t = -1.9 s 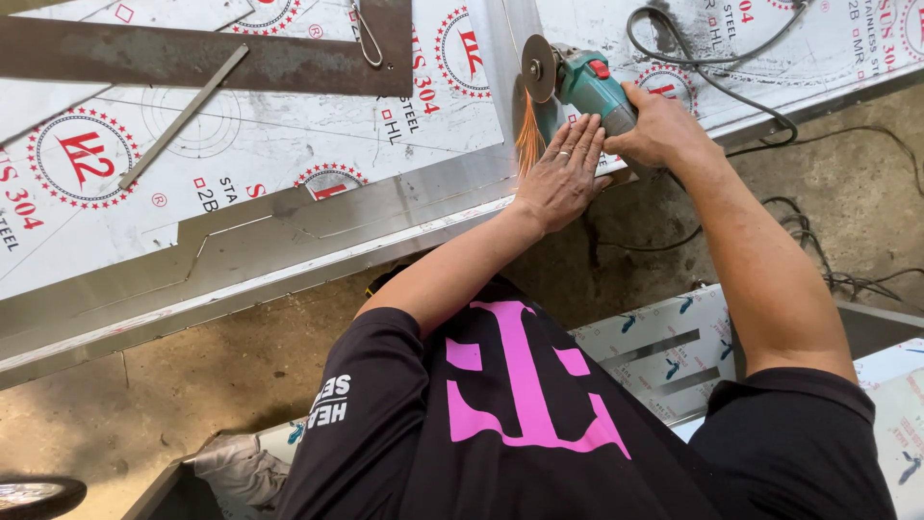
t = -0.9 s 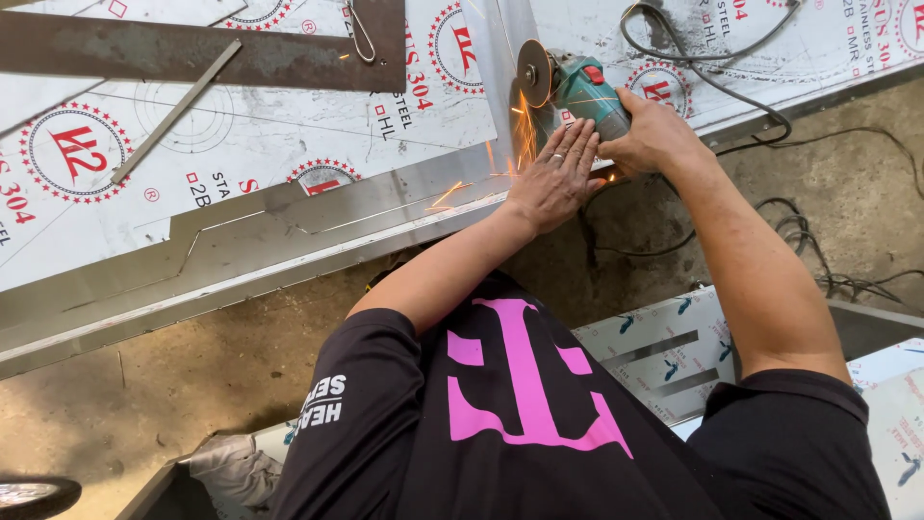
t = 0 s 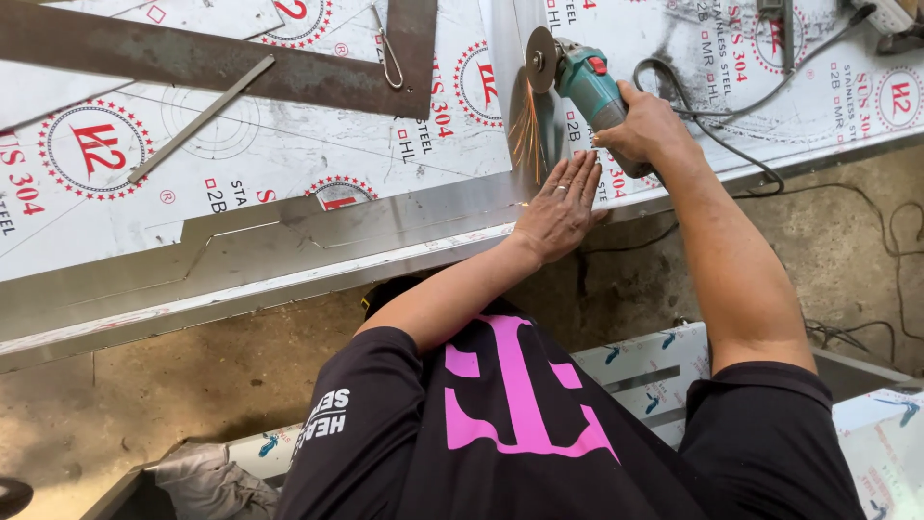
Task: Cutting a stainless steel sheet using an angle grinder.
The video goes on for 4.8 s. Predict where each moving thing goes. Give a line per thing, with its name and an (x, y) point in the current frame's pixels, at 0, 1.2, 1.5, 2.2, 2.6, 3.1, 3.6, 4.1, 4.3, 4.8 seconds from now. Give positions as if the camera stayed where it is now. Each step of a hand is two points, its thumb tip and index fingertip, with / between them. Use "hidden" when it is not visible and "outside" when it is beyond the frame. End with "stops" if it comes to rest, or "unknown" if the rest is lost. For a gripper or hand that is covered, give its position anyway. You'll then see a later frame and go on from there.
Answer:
teal corded angle grinder: (589, 85) outside outside outside outside (572, 1) (582, 55) (594, 91) (593, 101) (588, 113)
left hand: (605, 211)/(593, 163) (588, 213)/(582, 165) (587, 211)/(581, 164) (586, 212)/(581, 164) (585, 210)/(580, 163) (595, 208)/(588, 161) (598, 196)/(590, 148) (601, 188)/(595, 144) stops
right hand: (597, 144)/(623, 82) (570, 53)/(598, 4) (564, 33)/outside (560, 13)/outside (560, 16)/outside (575, 60)/(602, 7) (589, 112)/(617, 50) (605, 147)/(628, 86) (606, 158)/(629, 98) (604, 167)/(626, 105)

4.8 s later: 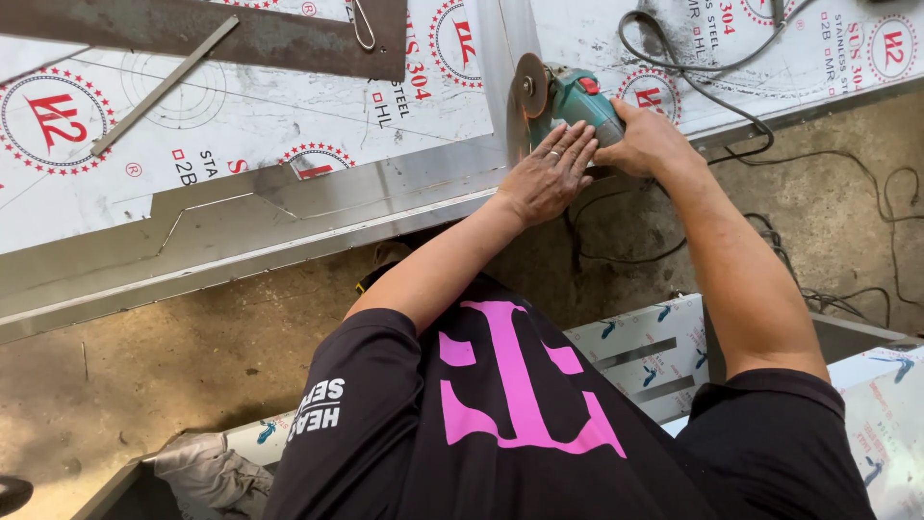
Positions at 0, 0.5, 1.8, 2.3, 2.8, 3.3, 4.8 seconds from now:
teal corded angle grinder: (579, 104) (579, 88) (573, 85) (570, 86) (574, 77) (573, 81) (571, 74)
left hand: (589, 180)/(590, 136) (588, 175)/(583, 130) (583, 173)/(576, 127) stops
right hand: (595, 160)/(617, 96) (586, 148)/(613, 86) (581, 145)/(606, 83) (576, 144)/(604, 82) (580, 137)/(607, 72) (579, 140)/(601, 76) (583, 133)/(602, 71)

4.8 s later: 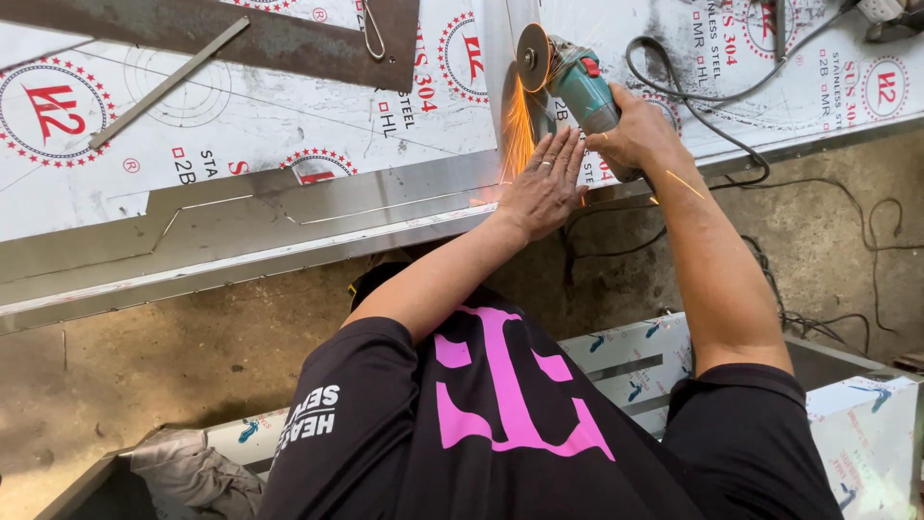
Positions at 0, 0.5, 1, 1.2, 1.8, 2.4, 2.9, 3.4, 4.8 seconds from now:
teal corded angle grinder: (580, 87) (578, 75) (578, 71) (578, 83) (577, 84) (575, 62) (569, 30) (561, 5) outside
left hand: (585, 187)/(577, 138) (583, 188)/(577, 139) (584, 188)/(577, 140) (585, 189)/(578, 140) (585, 189)/(577, 140) (583, 191)/(575, 144) (578, 196)/(572, 147) (572, 204)/(566, 158) (564, 210)/(560, 164)
right hand: (590, 146)/(611, 85) (585, 133)/(612, 70) (583, 129)/(612, 66) (588, 141)/(612, 81) (587, 140)/(608, 79) (578, 121)/(607, 60) (570, 90)/(603, 24) (562, 65)/outside (550, 19)/outside

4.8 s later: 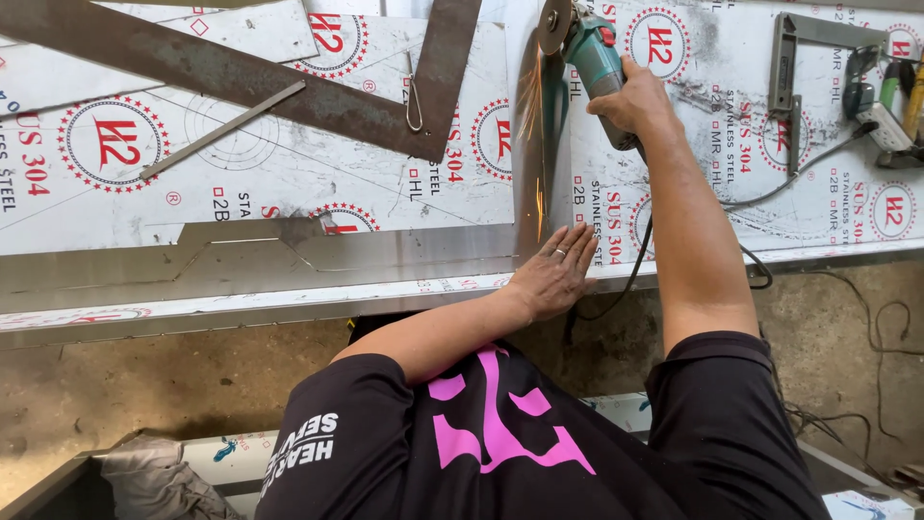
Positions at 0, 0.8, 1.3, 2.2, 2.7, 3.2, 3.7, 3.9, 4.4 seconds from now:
teal corded angle grinder: (596, 59) (603, 120) (605, 144) (603, 142) (602, 139) (604, 125) (601, 130) (601, 128) (602, 114)
left hand: (593, 280)/(592, 237) (604, 254)/(599, 211) (606, 242)/(602, 198) stops
right hand: (591, 111)/(626, 61) (603, 171)/(634, 117) (607, 196)/(640, 140) (605, 193)/(633, 139) (605, 189)/(631, 136) (605, 177)/(633, 124) (604, 181)/(632, 130) (604, 180)/(632, 125) (602, 165)/(633, 112)

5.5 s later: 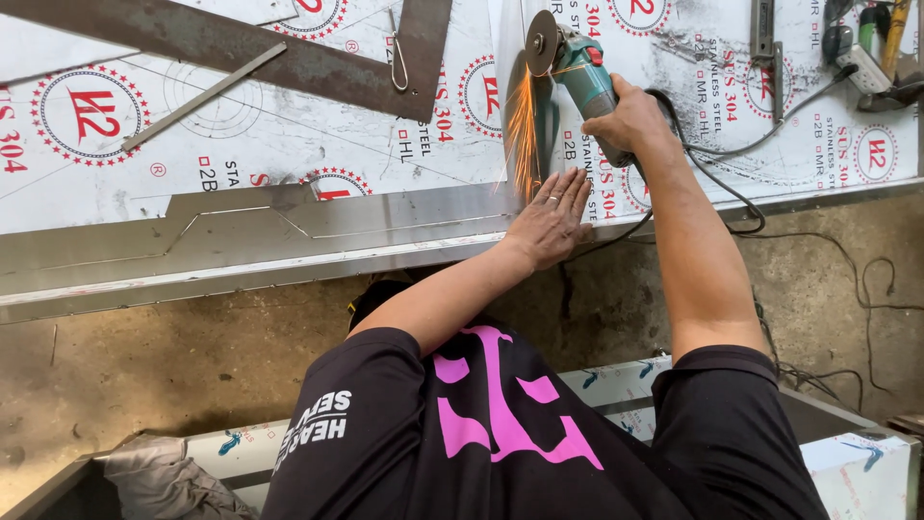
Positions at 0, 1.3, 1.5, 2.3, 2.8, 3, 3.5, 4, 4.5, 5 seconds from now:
teal corded angle grinder: (586, 78) (583, 56) (579, 41) (573, 7) (574, 40) (574, 59) (581, 83) (580, 81) (578, 74) (581, 60)
right hand: (586, 132)/(617, 76) (580, 108)/(609, 60) (577, 94)/(609, 39) (569, 63)/(604, 6) (571, 95)/(601, 42) (574, 114)/(606, 55) (582, 138)/(612, 81) (581, 134)/(611, 79) (579, 126)/(608, 72) (579, 113)/(610, 58)

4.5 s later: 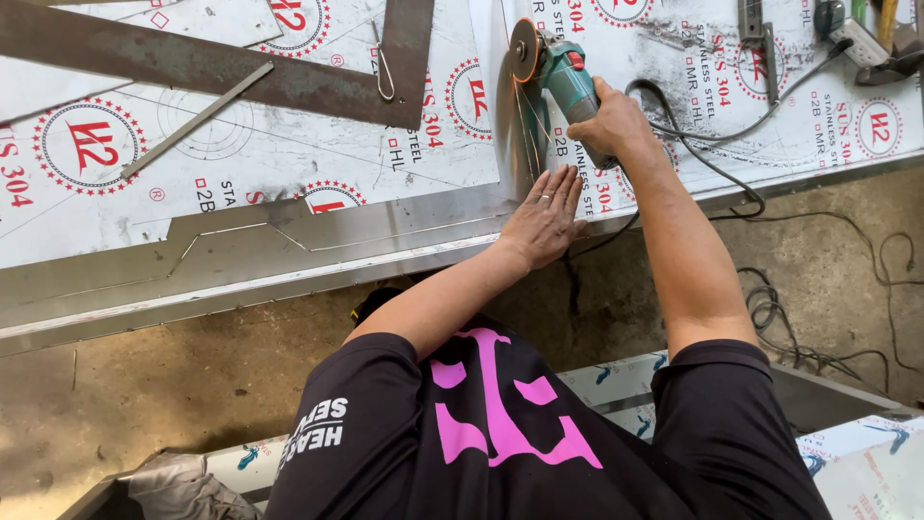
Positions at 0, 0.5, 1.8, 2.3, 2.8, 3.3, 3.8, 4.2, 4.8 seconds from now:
teal corded angle grinder: (567, 82) (569, 69) (565, 59) (565, 49) (564, 52) (566, 34) (563, 45) (565, 35) (566, 28)
right hand: (572, 135)/(599, 78) (571, 123)/(600, 64) (567, 114)/(599, 52) (567, 102)/(599, 40) (568, 107)/(596, 45) (565, 90)/(598, 29) (564, 99)/(594, 39) (566, 89)/(595, 32) (565, 82)/(597, 19)

